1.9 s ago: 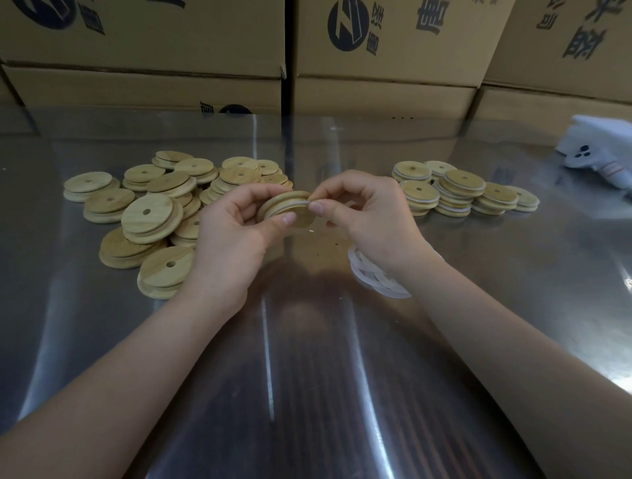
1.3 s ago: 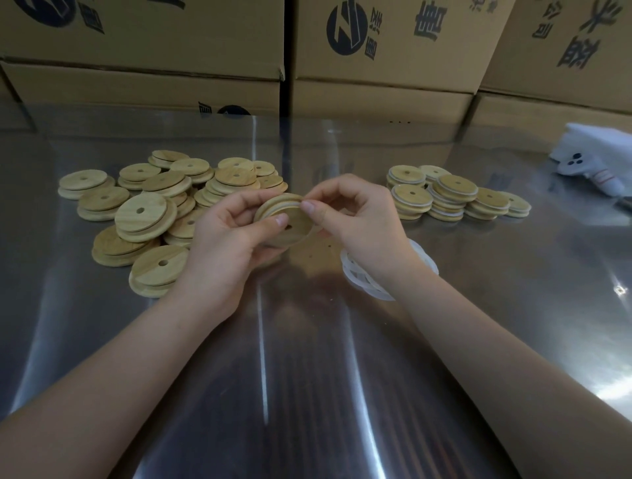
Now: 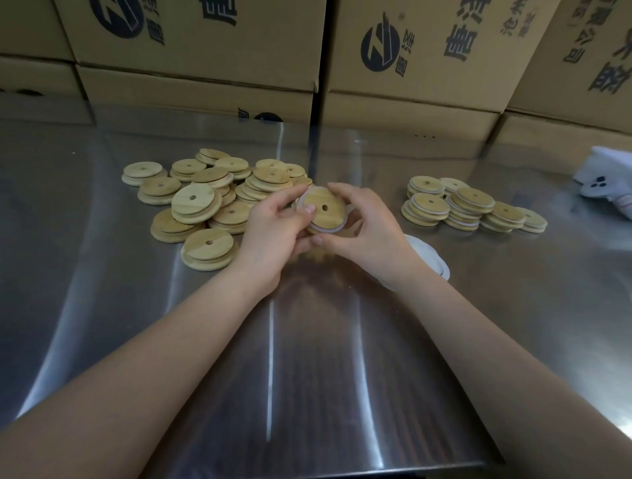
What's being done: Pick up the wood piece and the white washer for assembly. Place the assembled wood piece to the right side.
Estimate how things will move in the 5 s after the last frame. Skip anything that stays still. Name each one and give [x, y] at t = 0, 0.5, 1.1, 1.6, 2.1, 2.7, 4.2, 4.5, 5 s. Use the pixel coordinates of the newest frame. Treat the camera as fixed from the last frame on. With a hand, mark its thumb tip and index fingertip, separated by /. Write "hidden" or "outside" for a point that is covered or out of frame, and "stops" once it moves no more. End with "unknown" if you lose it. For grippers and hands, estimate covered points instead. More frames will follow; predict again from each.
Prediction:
round wooden lid with hole: [323, 208] [372, 187] [438, 193] [430, 188] [432, 193] stops
white silicone washer ring: [323, 211] [372, 190] hidden hidden hidden hidden hidden hidden hidden
pale round wooden lid with hole: [196, 202] [196, 202] [196, 202] [196, 202] [209, 194] [227, 184] [306, 212] [313, 218] [316, 218]
white silicone washer ring: hidden hidden hidden hidden hidden [398, 250] [313, 226] [316, 224] [318, 222]
left hand: [312, 207]/[310, 185] [309, 212]/[319, 205] [299, 232]/[317, 229] [269, 206]/[272, 181] [218, 197]/[195, 190] [251, 190]/[211, 154] [322, 219]/[315, 192] [317, 226]/[324, 197] [317, 223]/[324, 195]
right hand: [312, 237]/[326, 187] [356, 198]/[377, 171] [431, 201]/[447, 194] [428, 198]/[426, 187] [390, 226]/[375, 231] [390, 232]/[385, 233] [326, 211]/[330, 210] [327, 205]/[331, 207] [334, 204]/[334, 204]

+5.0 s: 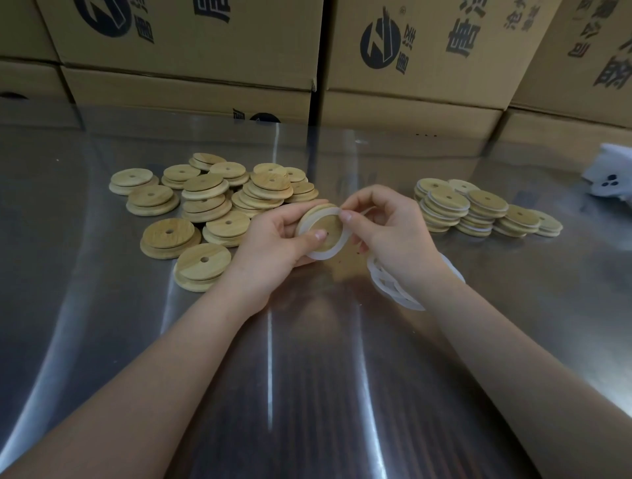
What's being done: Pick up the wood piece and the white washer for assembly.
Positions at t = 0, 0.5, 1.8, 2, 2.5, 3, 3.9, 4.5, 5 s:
pale round wooden lid with hole: [322, 229] [321, 228] [309, 216] [306, 217] [305, 216] [308, 219] stops
white silicone washer ring: [324, 233] [325, 233] [312, 221] [309, 223] [307, 223] [309, 225] [309, 224] [311, 229] [312, 223]
left hand: [323, 235]/[330, 204] [320, 234]/[330, 200] [323, 226]/[320, 202] [321, 225]/[325, 198] [319, 227]/[325, 201] [323, 227]/[329, 201] [312, 227]/[321, 207] [318, 235]/[322, 212] [325, 225]/[316, 203]
right hand: [340, 213]/[342, 214] [344, 212]/[346, 214] [332, 223]/[334, 221] [332, 222]/[332, 223] [338, 224]/[337, 224] [332, 225]/[334, 223] [335, 225]/[337, 225] [331, 227]/[332, 227] [335, 219]/[334, 218]

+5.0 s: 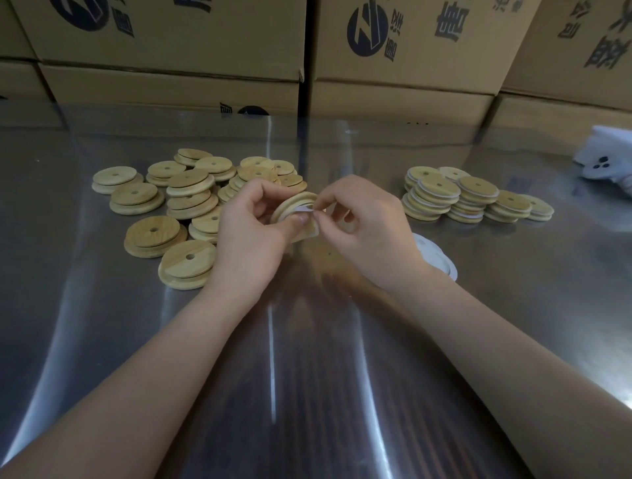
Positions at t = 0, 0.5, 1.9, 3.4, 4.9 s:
left hand: [312, 217]/[301, 194] [304, 217]/[300, 200] [312, 213]/[308, 189] [312, 213]/[311, 190] [286, 200]/[297, 182]
right hand: [321, 211]/[321, 210] [324, 211]/[326, 211] [323, 209]/[327, 209] [323, 213]/[323, 214] [333, 193]/[326, 192]

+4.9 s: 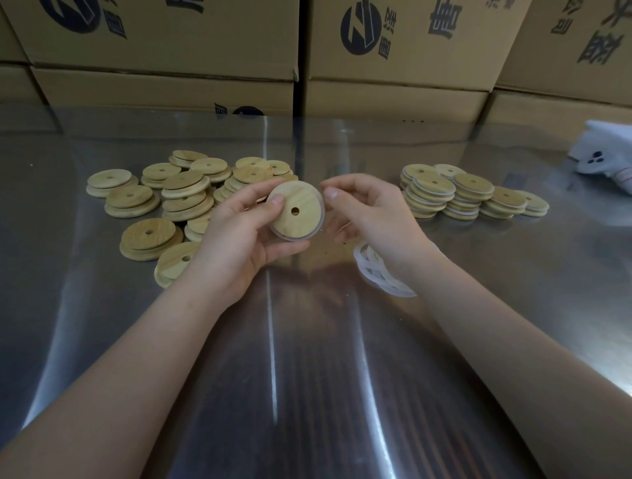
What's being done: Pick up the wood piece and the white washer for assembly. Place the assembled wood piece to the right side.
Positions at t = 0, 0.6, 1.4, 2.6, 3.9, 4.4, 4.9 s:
pale round wooden lid with hole: [295, 210] [309, 197] [436, 169] [436, 175] [446, 176] stops
white silicone washer ring: [296, 212] [309, 200] [436, 173] hidden [447, 180] stops
left hand: [281, 200]/[292, 182] [290, 202]/[297, 204] [296, 220]/[309, 221] [205, 215]/[188, 183] [204, 206]/[210, 197] [223, 213]/[212, 202] [221, 219]/[205, 189]
right hand: [328, 193]/[321, 191] [329, 193]/[322, 199] [452, 169]/[448, 162] [432, 187]/[413, 174] [365, 215]/[347, 218] [364, 215]/[346, 219] [371, 221]/[350, 225]

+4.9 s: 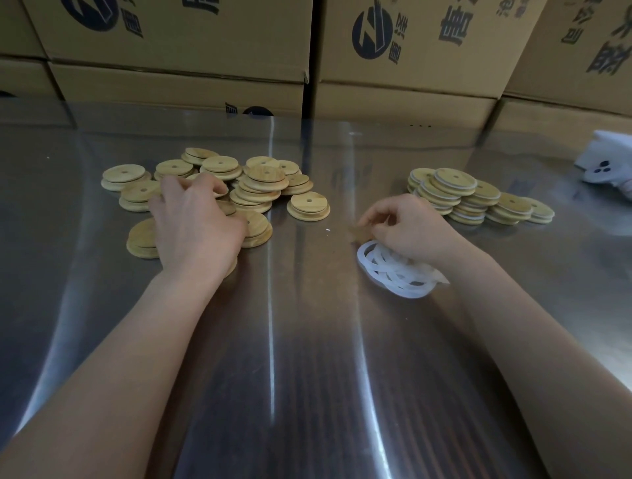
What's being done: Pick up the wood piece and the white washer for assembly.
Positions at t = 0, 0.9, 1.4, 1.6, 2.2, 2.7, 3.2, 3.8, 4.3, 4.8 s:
darker round wooden lid with hole: [204, 187] [253, 214] [250, 216] [248, 211] [279, 212] [314, 228] [322, 235] [324, 228] [325, 224] [319, 221]
white silicone washer ring: [381, 257] [375, 255] [371, 252] [368, 247] [347, 231] [331, 238] [326, 232] [326, 228] [326, 225] [319, 220]
left hand: [232, 216]/[218, 186] [273, 225]/[266, 188] [273, 233]/[252, 179] [273, 227]/[253, 168] [306, 237]/[287, 199] [312, 186]/[323, 206] [329, 238]/[336, 203] [324, 234]/[333, 187] [320, 226]/[339, 195] [309, 219]/[336, 190]
right hand: [379, 223]/[358, 226] [378, 233]/[357, 234] [370, 238]/[352, 233] [368, 230]/[353, 228] [346, 216]/[349, 215] [338, 217]/[340, 219] [336, 209]/[339, 212] [338, 206]/[340, 210] [344, 205]/[346, 206] [340, 206]/[340, 205]

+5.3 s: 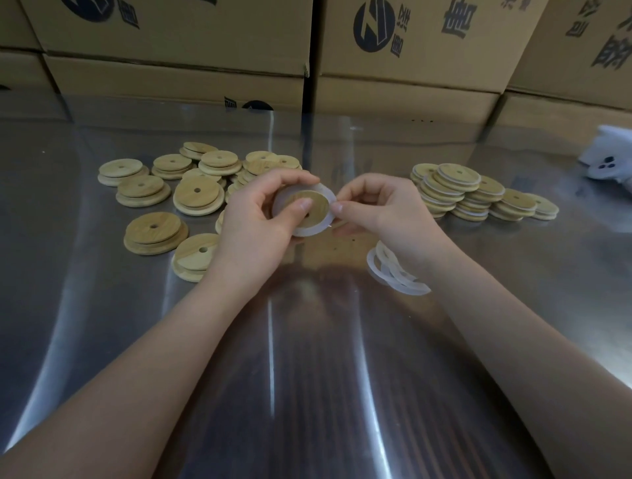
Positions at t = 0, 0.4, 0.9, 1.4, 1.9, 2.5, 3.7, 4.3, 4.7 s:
darker round wooden lid with hole: [302, 209] [303, 208] [301, 205] [302, 202] stops
left hand: [310, 200]/[320, 178] [305, 198]/[316, 168] [324, 216]/[324, 192] [314, 215]/[313, 190] [303, 212]/[318, 191] [313, 213]/[304, 192] [314, 206]/[312, 186] [321, 214]/[316, 187] [312, 196]/[311, 182]

